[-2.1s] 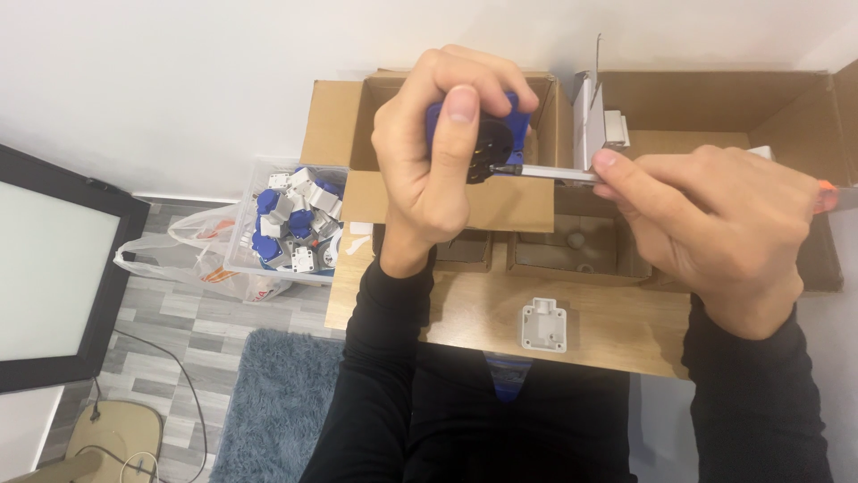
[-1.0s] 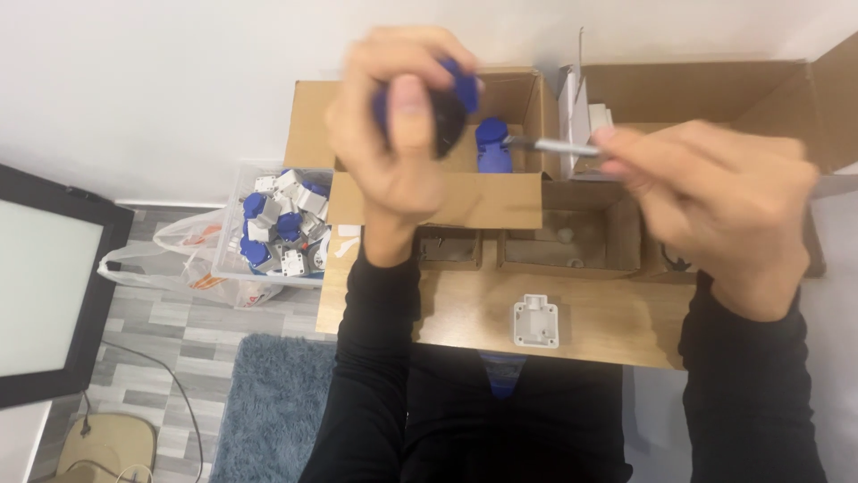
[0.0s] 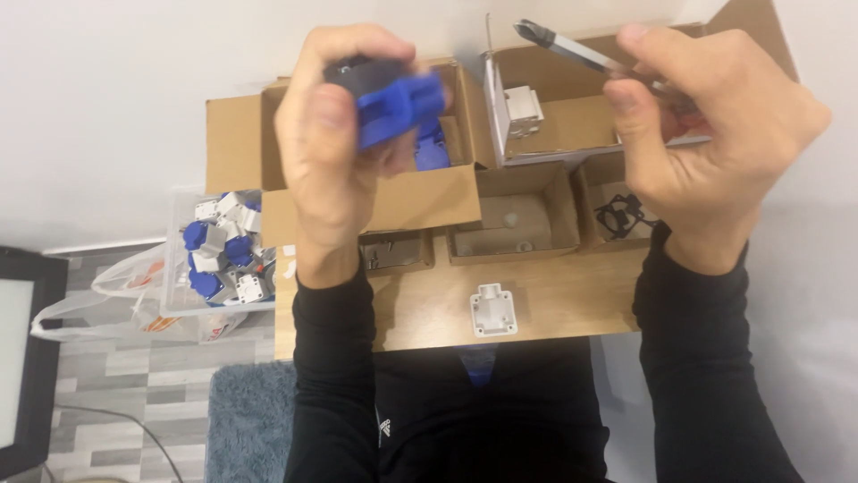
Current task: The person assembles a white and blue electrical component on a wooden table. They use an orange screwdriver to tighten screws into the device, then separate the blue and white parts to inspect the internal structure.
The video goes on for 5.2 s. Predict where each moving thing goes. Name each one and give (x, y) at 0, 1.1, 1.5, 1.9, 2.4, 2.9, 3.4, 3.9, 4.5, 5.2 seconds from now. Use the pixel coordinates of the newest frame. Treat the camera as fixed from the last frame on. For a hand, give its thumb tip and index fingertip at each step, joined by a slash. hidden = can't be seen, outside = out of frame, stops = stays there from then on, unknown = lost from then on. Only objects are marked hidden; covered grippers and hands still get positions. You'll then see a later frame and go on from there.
blue socket with black terminal block: (385, 102) (514, 129) (506, 135) (504, 142) (496, 163) (495, 180) (511, 183) (493, 160) (501, 142) (515, 139)
orange-handled screwdriver: (657, 86) (601, 187) (586, 191) (596, 178) (678, 175) (659, 214) (589, 227) (632, 201) (618, 194) (625, 196)
left hand: (336, 97)/(398, 61) (490, 99)/(543, 66) (499, 115)/(539, 71) (486, 102)/(532, 103) (472, 129)/(532, 154) (483, 142)/(538, 181) (507, 191)/(548, 113) (522, 207)/(513, 101) (499, 171)/(515, 85) (506, 169)/(508, 98)
right hand: (622, 65)/(627, 41) (495, 147)/(537, 100) (490, 149)/(538, 108) (483, 191)/(526, 103) (622, 174)/(583, 103) (611, 153)/(587, 95) (497, 221)/(526, 149) (552, 217)/(580, 99) (547, 139)/(562, 109) (559, 151)/(569, 102)

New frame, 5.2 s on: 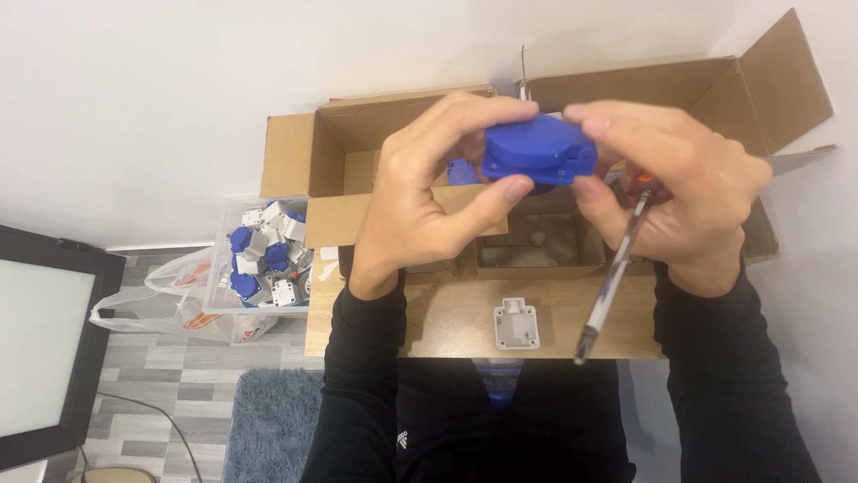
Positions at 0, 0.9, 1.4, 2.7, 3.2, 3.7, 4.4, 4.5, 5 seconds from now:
blue socket with black terminal block: (538, 153) (526, 142) (541, 150) (413, 119) (370, 78) (375, 84) (457, 131) (459, 143) (451, 162)
orange-handled screwdriver: (639, 208) (636, 203) (644, 198) (642, 203) (626, 205) (555, 311) (527, 322) (523, 321) (550, 302)
white plastic socket housing: (516, 325) (516, 325) (516, 325) (516, 325) (516, 325) (516, 325) (509, 314) (508, 313) (503, 306)
left hand: (528, 178)/(531, 116) (517, 157)/(527, 99) (538, 185)/(533, 112) (452, 146)/(379, 106) (318, 90)/(358, 33) (432, 122)/(369, 39) (454, 151)/(476, 137) (451, 142)/(473, 128) (498, 140)/(489, 123)
right hand: (578, 166)/(588, 123) (557, 162)/(576, 152) (575, 157)/(594, 103) (565, 154)/(586, 124) (544, 174)/(554, 152) (542, 321)/(511, 307) (531, 338)/(503, 323) (529, 337)/(499, 321) (519, 349)/(480, 288)

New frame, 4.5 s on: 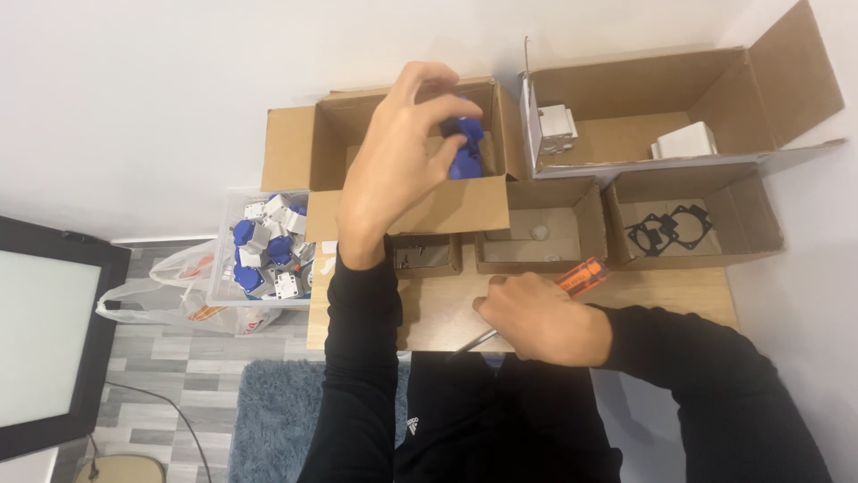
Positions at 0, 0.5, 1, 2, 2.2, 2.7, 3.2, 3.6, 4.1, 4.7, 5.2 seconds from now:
blue socket with black terminal block: (461, 137) (453, 157) (453, 157) (453, 157) (453, 157) (453, 157) (453, 157) hidden hidden hidden hidden
orange-handled screwdriver: (526, 317) (552, 298) (635, 252) (672, 240) (671, 242) (682, 228) (665, 228) (658, 226) (661, 236) (678, 225) (692, 216)
white plastic socket housing: (509, 308) (506, 299) (601, 161) (625, 143) (626, 140) (596, 131) (591, 156) (586, 160) (598, 141) (552, 173) (551, 142)
left hand: (453, 135)/(475, 122) (500, 134)/(491, 116) (575, 240)/(587, 112) (540, 253)/(571, 110) (529, 234)/(570, 106) (545, 231)/(520, 63) (574, 222)/(527, 117) (579, 208)/(534, 135) (562, 203)/(546, 151) (527, 226)/(513, 141) (527, 245)/(465, 136)
right hand: (531, 332)/(501, 316) (521, 346)/(482, 284) (554, 247)/(580, 156) (576, 246)/(612, 161) (582, 250)/(613, 165) (553, 227)/(647, 139) (571, 204)/(616, 149) (581, 191)/(611, 150) (582, 188)/(634, 172) (576, 210)/(643, 155) (590, 195)/(665, 131)

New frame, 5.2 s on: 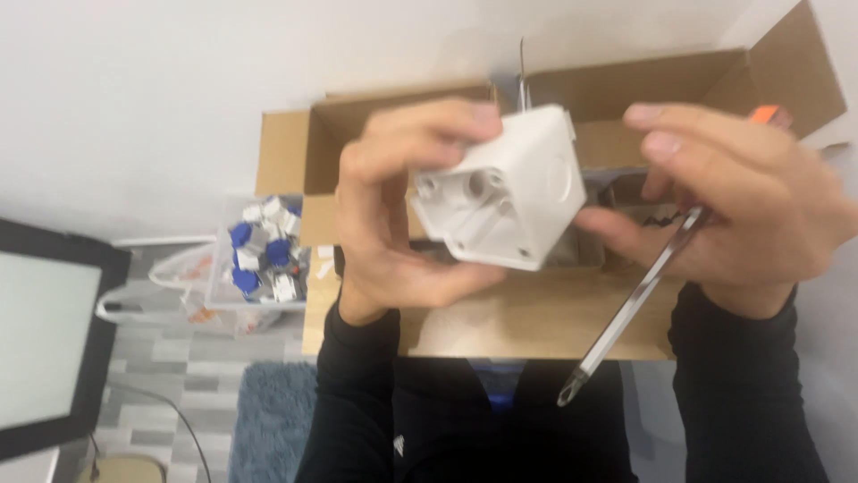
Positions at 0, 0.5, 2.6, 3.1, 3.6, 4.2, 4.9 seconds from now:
orange-handled screwdriver: (686, 228) (693, 190) hidden hidden (706, 213) (680, 161) (693, 126)
white plastic socket housing: (499, 189) (476, 151) (420, 147) (419, 142) (486, 125) (560, 117) (548, 143)
left hand: (515, 258)/(447, 150) (477, 207)/(436, 102) (470, 208)/(432, 152) (459, 203)/(487, 136) (503, 142)/(471, 98) (559, 148)/(541, 89) (490, 98)/(482, 100)
right hand: (582, 205)/(657, 141) (598, 157)/(665, 88) unknown

